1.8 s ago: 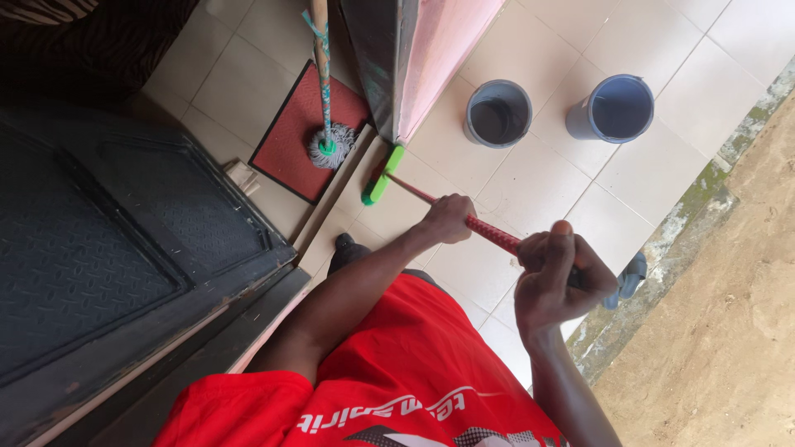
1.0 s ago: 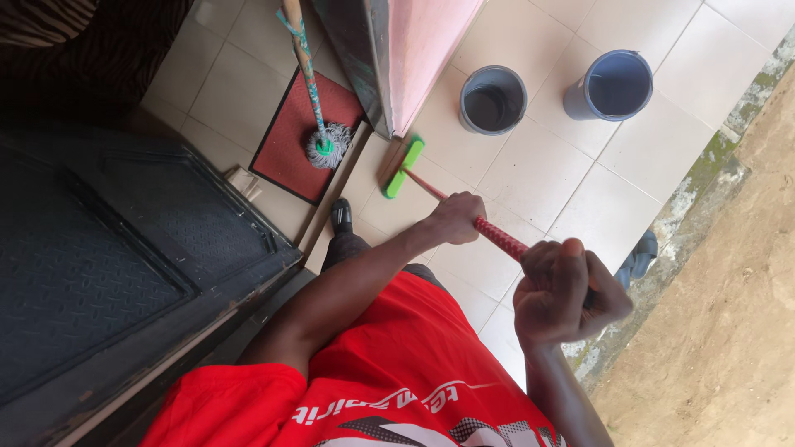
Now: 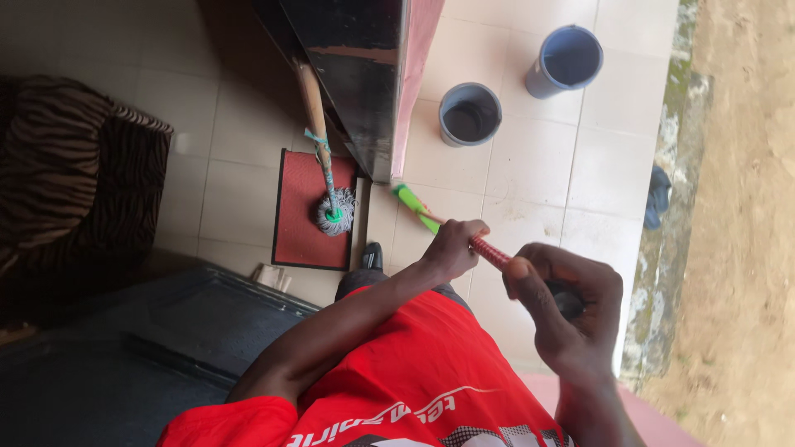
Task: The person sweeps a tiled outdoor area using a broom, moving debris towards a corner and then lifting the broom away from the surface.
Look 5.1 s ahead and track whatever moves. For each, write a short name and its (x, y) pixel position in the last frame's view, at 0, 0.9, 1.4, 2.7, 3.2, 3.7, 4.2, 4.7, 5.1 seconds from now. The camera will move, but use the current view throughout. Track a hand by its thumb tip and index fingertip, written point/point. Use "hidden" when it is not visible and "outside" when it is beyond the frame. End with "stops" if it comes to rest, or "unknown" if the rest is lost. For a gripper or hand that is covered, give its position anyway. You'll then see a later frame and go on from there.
green broom with red dotted handle: (440, 221) (458, 261) (450, 283) (588, 308) (629, 349) (637, 297) (659, 295) (675, 271) (739, 334)
left hand: (477, 243)/(486, 234) (486, 289)/(467, 291) (468, 314)/(460, 312) (556, 317)/(548, 315) (591, 358)/(575, 352) (592, 312)/(582, 309) (610, 333)/(599, 326) (621, 300)/(612, 296) (670, 362)/(654, 352)
right hand: (515, 266)/(518, 293) (474, 391)/(480, 410) (498, 383)/(498, 397) (640, 442)/outside outside (691, 424)/(682, 442) outside/(768, 445) (767, 380)/(752, 406) outside

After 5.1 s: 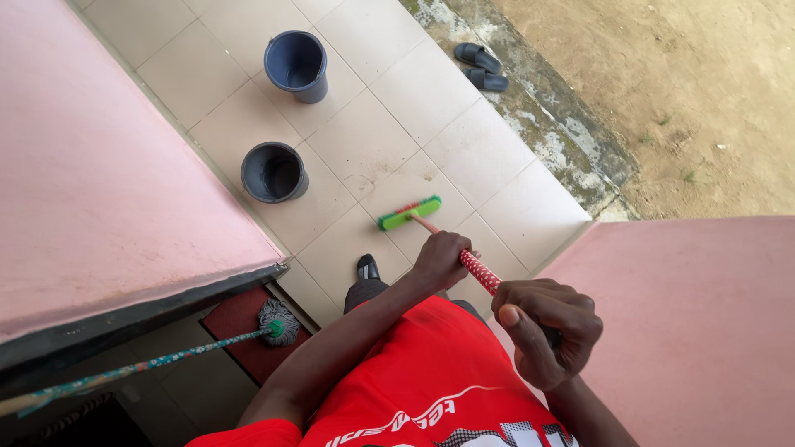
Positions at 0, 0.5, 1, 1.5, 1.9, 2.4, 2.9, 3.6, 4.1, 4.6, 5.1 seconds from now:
green broom with red dotted handle: (435, 230) (475, 204) (529, 203) (494, 173) (506, 139) (538, 143) (612, 105) (627, 112) (690, 72) (644, 64) (649, 7)
left hand: (477, 257)/(464, 260) (490, 231)/(485, 223) (537, 239)/(529, 236) (504, 217)/(498, 211) (522, 200)/(515, 189) (540, 200)/(535, 194) (594, 163)/(591, 157) (600, 168)/(596, 162) (659, 136)/(656, 129) (627, 132)/(622, 128) (637, 89)/(630, 84)
right hand: (505, 303)/(519, 328) (561, 275)/(578, 291) (668, 282)/(674, 306) (590, 232)/(596, 246) (621, 207)/(633, 226) (662, 174)/(666, 192) outside (792, 139)/outside outside outside outside

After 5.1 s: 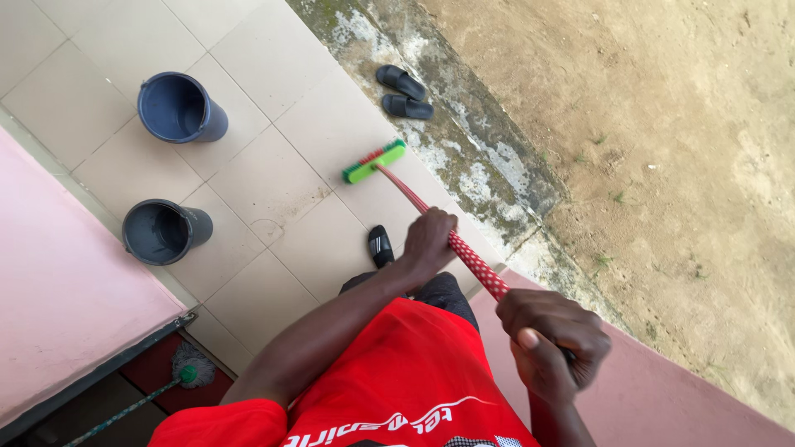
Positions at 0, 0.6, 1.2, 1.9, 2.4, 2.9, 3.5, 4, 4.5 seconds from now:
green broom with red dotted handle: (422, 207) (459, 181) (515, 162) (470, 137) (479, 169) (408, 181) (390, 231) (332, 222) (306, 265)
left hand: (456, 241)/(448, 236) (484, 210)/(475, 209) (531, 190)/(525, 191) (485, 160)/(479, 160) (507, 183)/(499, 187) (444, 186)/(437, 182) (442, 216)/(435, 217) (393, 209)/(384, 209) (383, 235)/(375, 236)
right hand: (529, 333)/(534, 348) (586, 254)/(589, 263) (701, 192)/(704, 206) (629, 179)/(637, 190) (631, 186)/(643, 202) (536, 227)/(556, 236) (488, 282)/(517, 276) (418, 299)/(450, 290) (343, 315)/(375, 312)

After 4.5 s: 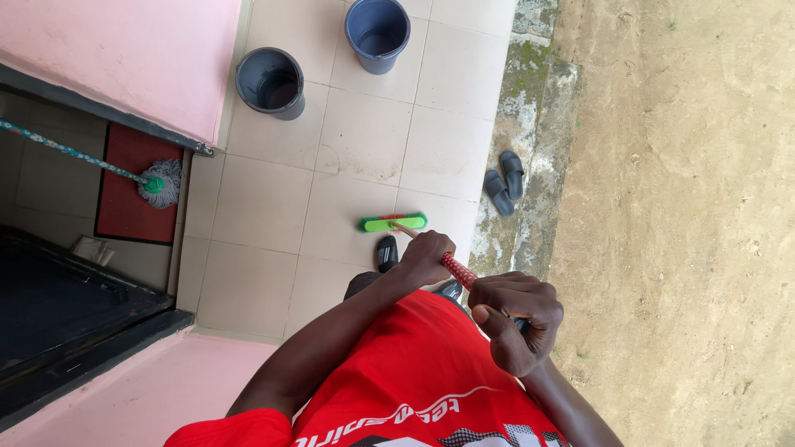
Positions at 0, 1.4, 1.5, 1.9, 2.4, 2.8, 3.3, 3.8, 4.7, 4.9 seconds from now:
green broom with red dotted handle: (412, 233) (492, 200) (504, 194) (583, 200) (608, 195) (642, 184) (586, 202) (557, 176) (435, 182) (424, 195)
left hand: (450, 266)/(445, 261) (497, 244)/(490, 234) (504, 233)/(499, 226) (568, 243)/(563, 236) (576, 239)/(571, 230) (600, 228)/(599, 219) (566, 241)/(561, 236) (549, 214)/(547, 206) (467, 209)/(462, 203) (465, 227)/(461, 220)
right hand: (481, 308)/(494, 328) (558, 298)/(580, 313) (578, 295)/(602, 310) (726, 303)/(741, 323) (726, 295)/(743, 308) (778, 301)/outside (721, 286)/(740, 298) (689, 289)/(704, 303) (495, 265)/(522, 284) (486, 300)/(530, 307)

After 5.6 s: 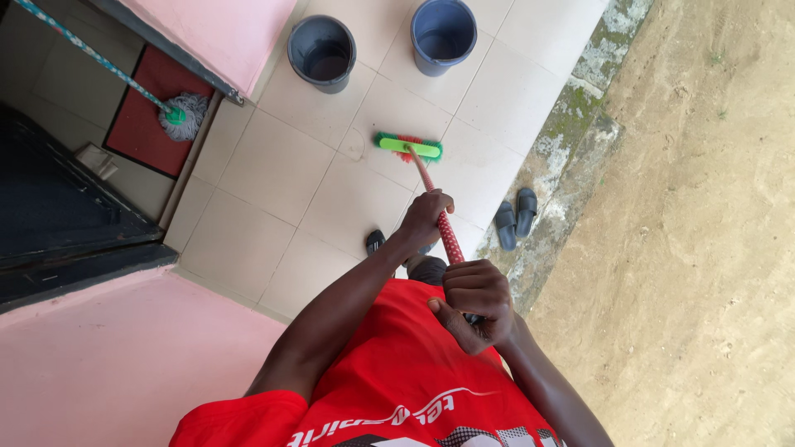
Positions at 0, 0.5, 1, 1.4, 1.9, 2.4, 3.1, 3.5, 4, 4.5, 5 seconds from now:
green broom with red dotted handle: (430, 187) (463, 194) (430, 168) (388, 183) (318, 189) (286, 178) (275, 170) (260, 168) (292, 147) (318, 90) (254, 86)
left hand: (443, 221)/(448, 213) (473, 235)/(476, 225) (437, 201)/(439, 193) (421, 215)/(424, 204) (370, 218)/(370, 209) (350, 210)/(351, 201) (329, 197)/(332, 190) (331, 204)/(336, 193) (347, 193)/(349, 184) (363, 153)/(368, 143) (317, 156)/(321, 146)
right hand: (436, 299)/(476, 320) (525, 292)/(575, 309) (457, 267)/(504, 273) (404, 301)/(457, 312) (304, 282)/(339, 297) (240, 292)/(277, 313) (227, 271)/(257, 283) (180, 286)/(221, 306) (231, 221)/(267, 242) (242, 168)/(290, 192) (171, 113)/(211, 145)

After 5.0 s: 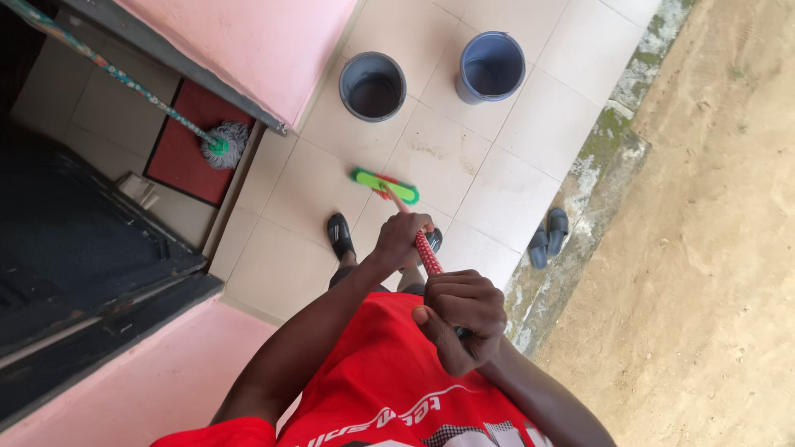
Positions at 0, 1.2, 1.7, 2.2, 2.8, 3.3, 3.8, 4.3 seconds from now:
green broom with red dotted handle: (404, 209) (323, 187) (303, 187) (281, 181) (235, 177) (245, 125) (209, 92) (206, 92)
left hand: (426, 244)/(429, 234) (365, 226)/(370, 218) (358, 228)/(362, 220) (339, 220)/(341, 208) (308, 183)/(308, 180) (257, 118)/(254, 116) (219, 81)/(212, 87) (208, 79)/(185, 81)
right hand: (419, 309)/(450, 333) (263, 278)/(289, 308) (218, 297)/(252, 327) (219, 263)/(257, 291) (144, 215)/(159, 206) (178, 131)/(160, 68) (203, 111)/(177, 68) (224, 122)/(204, 89)

